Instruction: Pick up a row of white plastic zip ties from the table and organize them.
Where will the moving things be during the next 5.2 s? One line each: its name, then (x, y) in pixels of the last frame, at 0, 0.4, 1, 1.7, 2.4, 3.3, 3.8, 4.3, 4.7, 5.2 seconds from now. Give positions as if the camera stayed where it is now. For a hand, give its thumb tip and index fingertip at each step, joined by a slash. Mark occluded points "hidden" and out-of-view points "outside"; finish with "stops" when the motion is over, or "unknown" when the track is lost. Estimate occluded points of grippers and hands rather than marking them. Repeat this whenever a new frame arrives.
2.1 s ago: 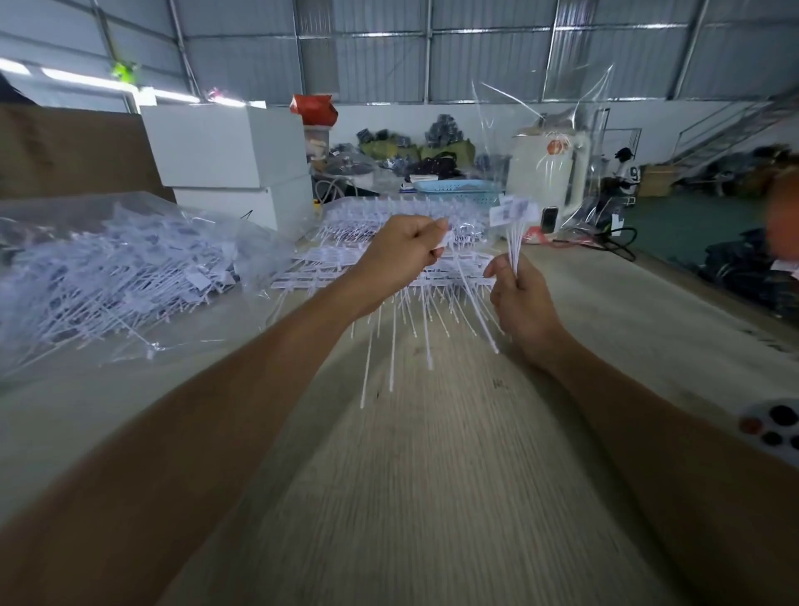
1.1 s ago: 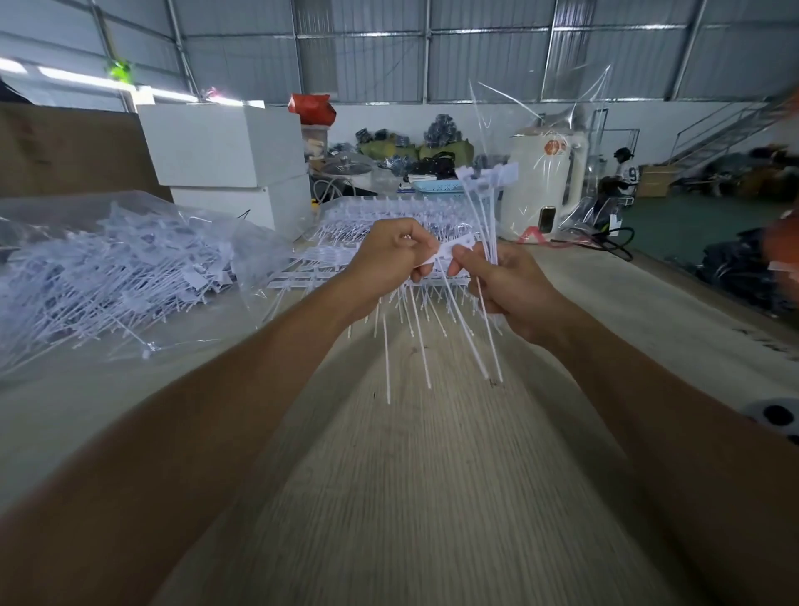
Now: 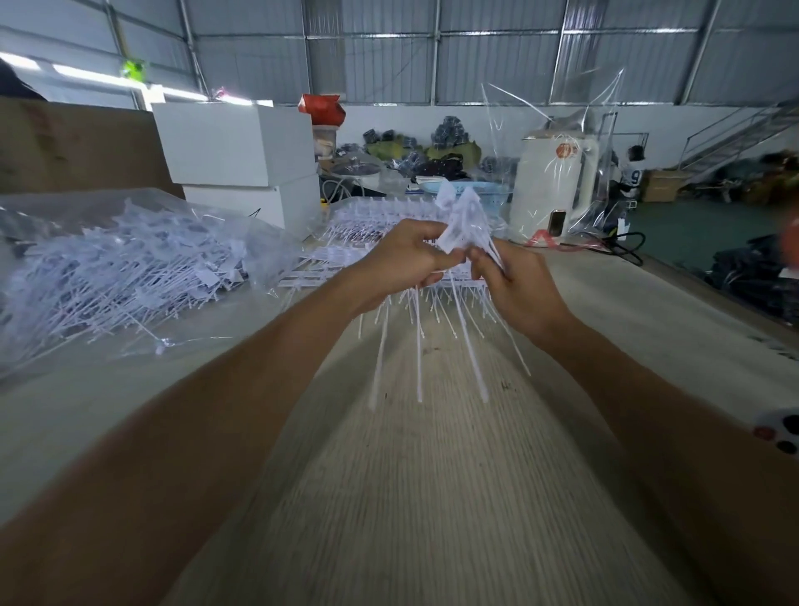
white zip ties with label tags: (464, 244) (474, 241) (482, 243) (491, 248) (477, 242) (435, 269) (467, 242) (483, 242) stops
left hand: (465, 256)/(468, 259) (464, 235)/(462, 240) (453, 230)/(456, 237) (449, 248)/(449, 265) (428, 269)/(431, 276) (421, 291)/(423, 289) (456, 244)/(450, 254) (445, 219)/(449, 234) (451, 243)/(449, 242) (430, 260)/(433, 269)
right hand: (473, 249)/(474, 271) (476, 247)/(491, 286) (481, 248)/(486, 285) (475, 251)/(467, 272) (457, 256)/(450, 278) (442, 282)/(442, 306) (464, 245)/(458, 277) (476, 259)/(475, 295) (452, 262)/(453, 285) (460, 261)/(458, 281)

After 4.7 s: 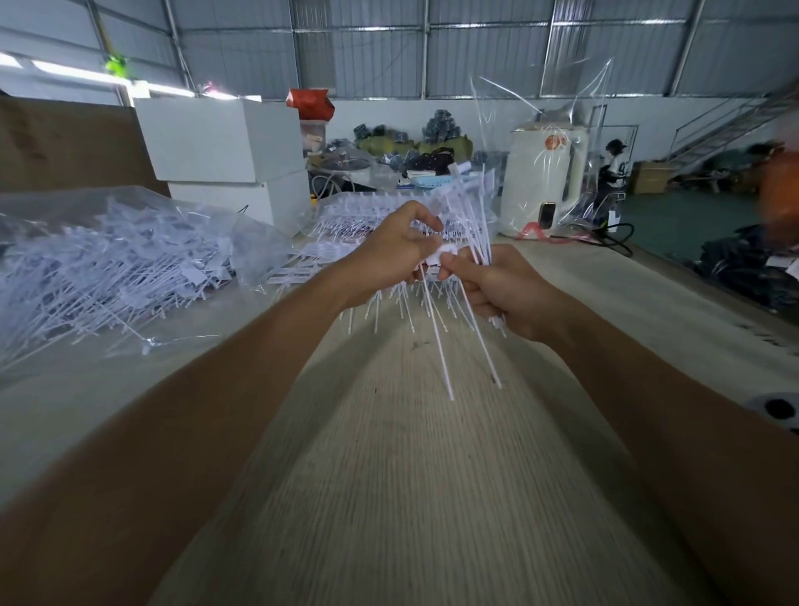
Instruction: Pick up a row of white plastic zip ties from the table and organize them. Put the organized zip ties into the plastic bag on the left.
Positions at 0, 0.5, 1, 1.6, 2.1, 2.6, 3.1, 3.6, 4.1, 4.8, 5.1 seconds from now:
white zip ties with label tags: (469, 240) (467, 236) (459, 236) (478, 234) (458, 239) (498, 202) (457, 192) (376, 115) (88, 246) (126, 238) (121, 239)
left hand: (439, 235)/(438, 234) (419, 253)/(422, 262) (423, 257)/(421, 272) (443, 236)/(442, 251) (424, 222)/(430, 219) (451, 194)/(451, 211) (458, 200)/(469, 226) (381, 124)/(396, 150) (124, 267)/(138, 249) (154, 272)/(160, 269) (157, 275)/(170, 282)
right hand: (441, 254)/(442, 278) (449, 254)/(448, 273) (449, 256)/(448, 278) (454, 237)/(456, 267) (443, 247)/(452, 286) (483, 207)/(478, 242) (446, 220)/(429, 236) (391, 255)/(395, 282) (367, 338)/(362, 335) (214, 429)/(195, 393) (215, 431)/(197, 393)

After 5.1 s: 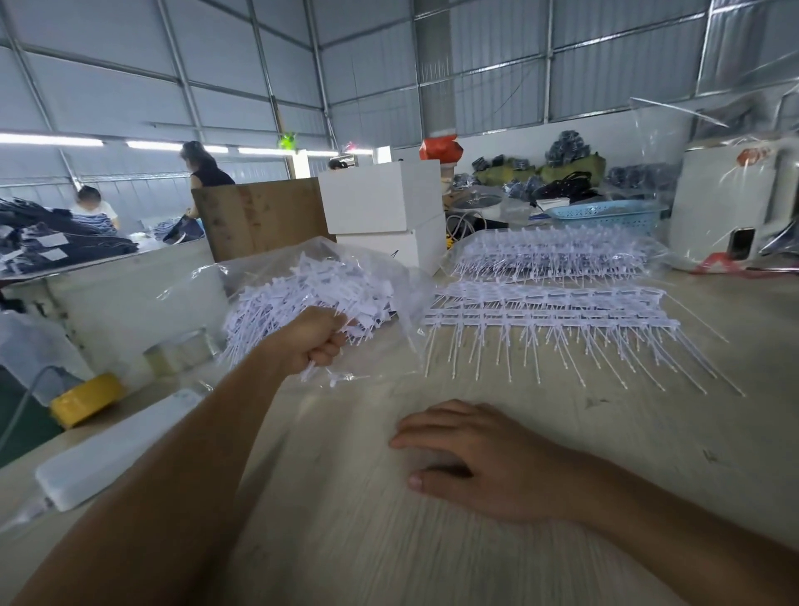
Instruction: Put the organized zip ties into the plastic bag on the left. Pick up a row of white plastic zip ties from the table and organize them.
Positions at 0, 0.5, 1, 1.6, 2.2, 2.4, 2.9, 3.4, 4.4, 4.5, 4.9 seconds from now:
white zip ties with label tags: (549, 324) (549, 324) (549, 324) (549, 324) (549, 324) (549, 324) (549, 324) (549, 324) (549, 324) (549, 321) (585, 234)
left hand: (342, 318)/(351, 325) (394, 336)/(378, 334) (398, 290)/(386, 303) (394, 323)/(380, 336) (372, 333)/(375, 336) (356, 279)/(360, 285) (538, 326)/(524, 308) (508, 343)/(513, 333) (513, 339)/(514, 329) (513, 339)/(514, 331) (476, 326)/(491, 311)
right hand: (409, 476)/(387, 434) (411, 474)/(390, 436) (413, 471)/(395, 435) (413, 367)/(399, 356) (409, 377)/(386, 366) (442, 367)/(413, 354) (650, 321)/(648, 306) (716, 334)/(701, 333) (718, 325)/(723, 324) (702, 307)/(700, 309) (720, 256)/(728, 247)

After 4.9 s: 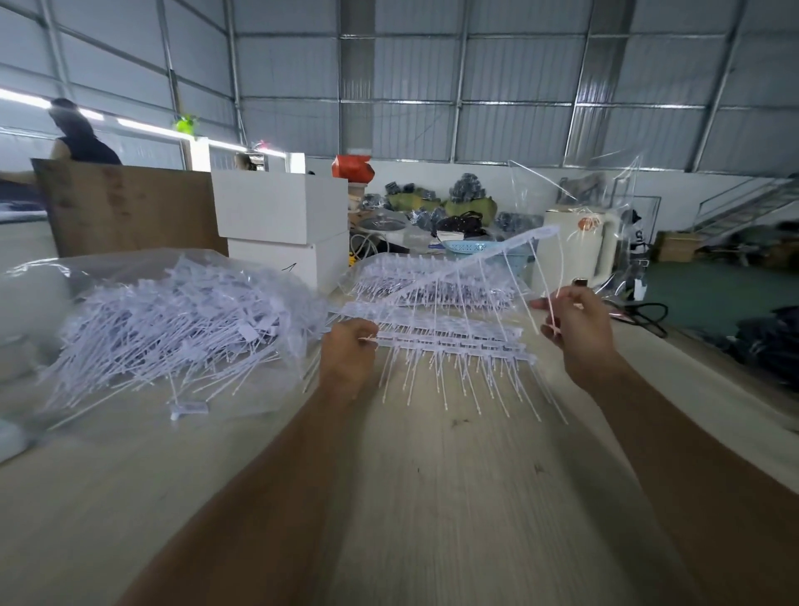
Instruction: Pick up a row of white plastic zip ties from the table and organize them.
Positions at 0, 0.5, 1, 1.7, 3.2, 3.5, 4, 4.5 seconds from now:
white zip ties with label tags: (456, 275) (460, 267) (483, 283) (491, 233) (451, 343) (450, 346) (454, 345) (459, 353)
left hand: (359, 349)/(374, 336) (366, 337)/(373, 310) (343, 328)/(365, 312) (478, 204)/(486, 217) (475, 301)/(469, 332) (461, 309)/(453, 331) (466, 308)/(465, 338) (477, 339)/(478, 333)
right hand: (551, 304)/(555, 298) (564, 300)/(549, 304) (597, 286)/(565, 295) (556, 208)/(557, 196) (494, 321)/(491, 326) (485, 322)/(481, 327) (483, 317)/(481, 321) (505, 321)/(507, 314)

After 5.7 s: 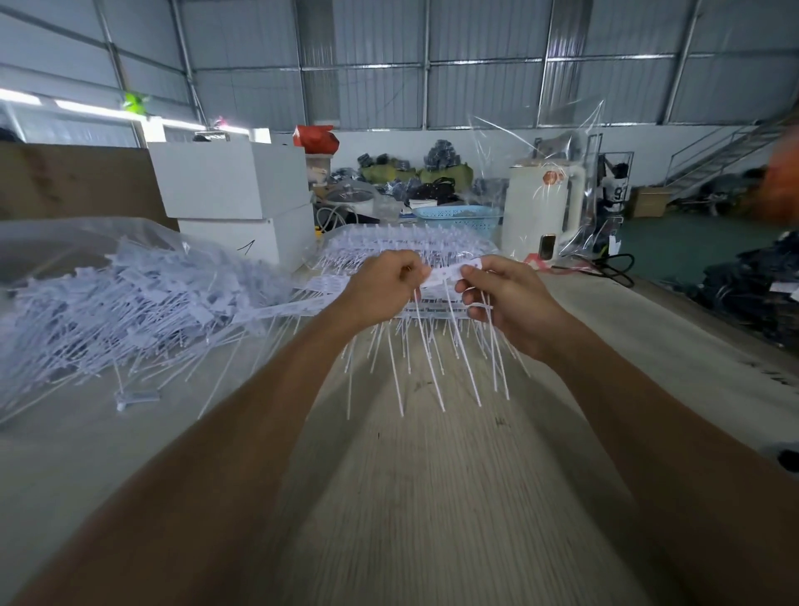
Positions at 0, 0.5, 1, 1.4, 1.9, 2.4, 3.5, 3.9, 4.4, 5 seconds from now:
left hand: (426, 266)/(424, 284) (423, 251)/(407, 277) (414, 264)/(402, 280) (418, 247)/(406, 272) (417, 248)/(406, 277) (439, 245)/(416, 277) (434, 254)/(418, 283) (421, 253)/(416, 273) (410, 255)/(390, 283) (404, 263)/(387, 284)
right hand: (460, 271)/(458, 278) (448, 281)/(451, 281) (435, 275)/(438, 276) (442, 261)/(437, 246) (446, 266)/(459, 295) (465, 299)/(485, 325) (451, 254)/(452, 278) (446, 269)/(441, 290) (438, 276)/(450, 283) (432, 282)/(445, 290)

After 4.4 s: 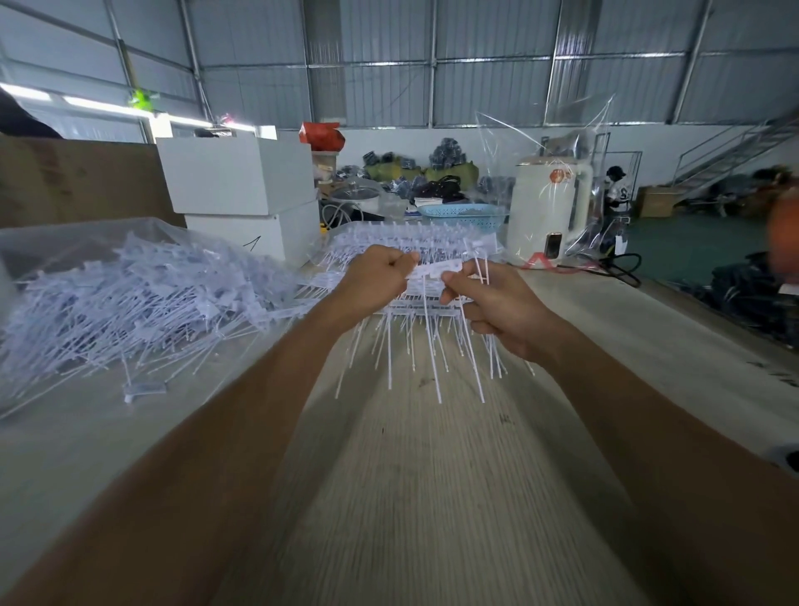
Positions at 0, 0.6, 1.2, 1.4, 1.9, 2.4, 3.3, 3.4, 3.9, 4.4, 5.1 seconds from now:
left hand: (416, 253)/(395, 280) (409, 261)/(392, 281) (414, 262)/(396, 294) (416, 269)/(389, 293) (428, 274)/(407, 296) (414, 271)/(406, 293) (424, 260)/(418, 281) (423, 254)/(412, 286) (418, 264)/(403, 287) (422, 267)/(402, 284) (425, 265)/(400, 285)
right hand: (444, 274)/(455, 281) (438, 280)/(451, 288) (463, 295)/(465, 307) (463, 296)/(461, 308) (458, 286)/(462, 300) (488, 273)/(481, 299) (440, 273)/(442, 291) (437, 269)/(441, 287) (425, 286)/(452, 294) (432, 279)/(441, 287) (465, 239)/(476, 257)

